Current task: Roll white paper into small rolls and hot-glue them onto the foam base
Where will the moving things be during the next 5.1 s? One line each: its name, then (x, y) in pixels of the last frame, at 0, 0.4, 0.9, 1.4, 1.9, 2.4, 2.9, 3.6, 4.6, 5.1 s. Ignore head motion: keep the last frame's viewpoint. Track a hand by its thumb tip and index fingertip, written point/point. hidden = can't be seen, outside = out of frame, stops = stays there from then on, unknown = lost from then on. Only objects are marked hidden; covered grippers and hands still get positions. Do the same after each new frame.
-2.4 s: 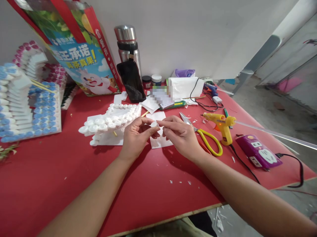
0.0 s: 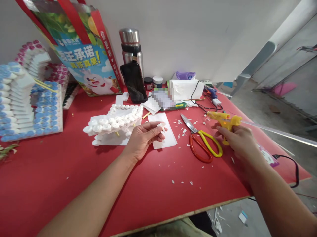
yellow hot glue gun: (227, 120) (200, 131) (194, 133) (193, 133) (202, 133) (198, 134) (196, 135) (197, 135) (199, 136) (221, 117)
left hand: (163, 127)/(164, 125) (164, 128)/(162, 125) (165, 129)/(164, 125) (165, 129)/(164, 125) (157, 124)/(160, 122) (158, 126)/(159, 126) stops
right hand: (217, 128)/(216, 129) (191, 138)/(193, 148) (186, 139)/(193, 151) (186, 140)/(194, 152) (190, 139)/(195, 151) (187, 141)/(195, 154) (184, 142)/(201, 157) (185, 142)/(203, 157) (186, 143)/(202, 158) (209, 122)/(209, 127)

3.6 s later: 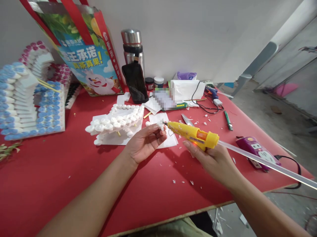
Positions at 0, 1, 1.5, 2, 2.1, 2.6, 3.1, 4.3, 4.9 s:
yellow hot glue gun: (197, 135) (199, 136) (221, 117) (223, 123) stops
left hand: (159, 127)/(159, 127) (158, 127)/(159, 126) (158, 126)/(159, 125) (159, 127)/(162, 125) (159, 127)/(162, 125) (159, 126)/(161, 124) (159, 126)/(158, 126) (164, 128)/(162, 125) (165, 130)/(160, 130)
right hand: (185, 142)/(203, 157) (187, 143)/(203, 158) (210, 122)/(209, 128) (215, 131)/(221, 135) (220, 139)/(225, 137) (174, 122)/(165, 118) (169, 127)/(161, 123) (170, 133)/(161, 127) (169, 136)/(163, 133)

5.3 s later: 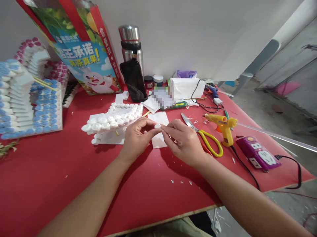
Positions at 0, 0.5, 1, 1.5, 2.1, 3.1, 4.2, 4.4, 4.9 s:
small white paper roll: (158, 126) (158, 127) (157, 127) (157, 127) (157, 129) (158, 124) (161, 127) (161, 127) (166, 129)
scissors with red and yellow handles: (201, 134) (201, 134) (201, 134) (201, 134) (201, 134) (197, 136) (184, 145) (184, 145) (186, 147)
left hand: (162, 129)/(158, 128) (161, 129)/(158, 129) (161, 128)/(159, 128) (160, 129)/(161, 126) (162, 131)/(159, 130) (159, 126)/(156, 123) (168, 130)/(166, 129) (168, 130)/(167, 129) (171, 133)/(169, 131)
right hand: (165, 133)/(159, 129) (163, 131)/(159, 130) (163, 130)/(159, 130) (163, 131)/(159, 130) (164, 133)/(159, 134) (204, 144)/(201, 136) (172, 156)/(180, 140) (172, 155)/(181, 142) (177, 154)/(182, 145)

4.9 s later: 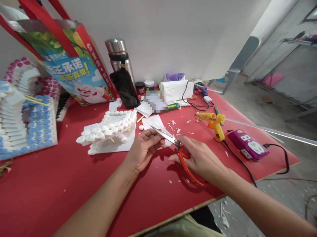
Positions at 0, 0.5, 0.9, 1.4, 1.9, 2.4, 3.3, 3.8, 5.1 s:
scissors with red and yellow handles: (179, 147) (183, 147) (193, 134) (191, 134) (186, 140) (178, 142) (177, 142) (178, 142) (194, 130)
left hand: (163, 135)/(161, 134) (166, 137)/(163, 135) (162, 136)/(163, 131) (161, 133)/(164, 134) (158, 136)/(160, 128) (160, 135)/(160, 132) (160, 135)/(158, 135) (160, 135)/(159, 135) (131, 136)/(140, 137)
right hand: (172, 155)/(177, 145) (178, 154)/(182, 148) (189, 139)/(195, 138) (188, 137)/(192, 137) (179, 156)/(184, 136) (171, 156)/(176, 136) (170, 153)/(175, 137) (175, 149)/(176, 138) (159, 131)/(160, 133)

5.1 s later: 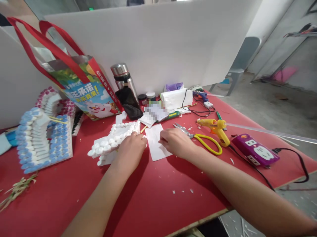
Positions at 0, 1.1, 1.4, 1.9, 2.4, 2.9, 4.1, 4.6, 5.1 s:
left hand: (135, 146)/(144, 147) (146, 139)/(143, 143) (141, 136)/(139, 139) (144, 137)/(142, 139) (140, 137)/(139, 138) (143, 140)/(144, 142) (148, 147)/(156, 145) (155, 147)/(156, 139) (153, 145)/(154, 146)
right hand: (161, 140)/(163, 142) (158, 149)/(159, 147) (158, 148)/(160, 147) (147, 141)/(146, 131) (158, 130)/(152, 128) (167, 117)/(159, 111) (160, 144)/(161, 147) (155, 143)/(159, 147) (151, 143)/(159, 154)

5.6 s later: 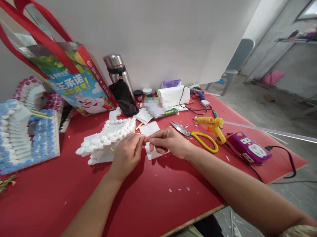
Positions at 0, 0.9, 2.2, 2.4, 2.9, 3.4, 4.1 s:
white tissue sheet: (152, 137) (152, 137) (152, 137) (152, 137) (152, 137) (152, 137) (164, 139)
left hand: (143, 140)/(146, 142) (156, 150)/(156, 146) (138, 134)/(140, 138) (137, 135)/(139, 139) (142, 137)/(145, 139) (144, 138)/(147, 134) (148, 139)/(138, 120)
right hand: (149, 140)/(150, 145) (157, 135)/(158, 138) (152, 159)/(152, 152) (155, 154)/(156, 156) (154, 148)/(155, 149) (152, 148)/(154, 146) (168, 133)/(168, 133)

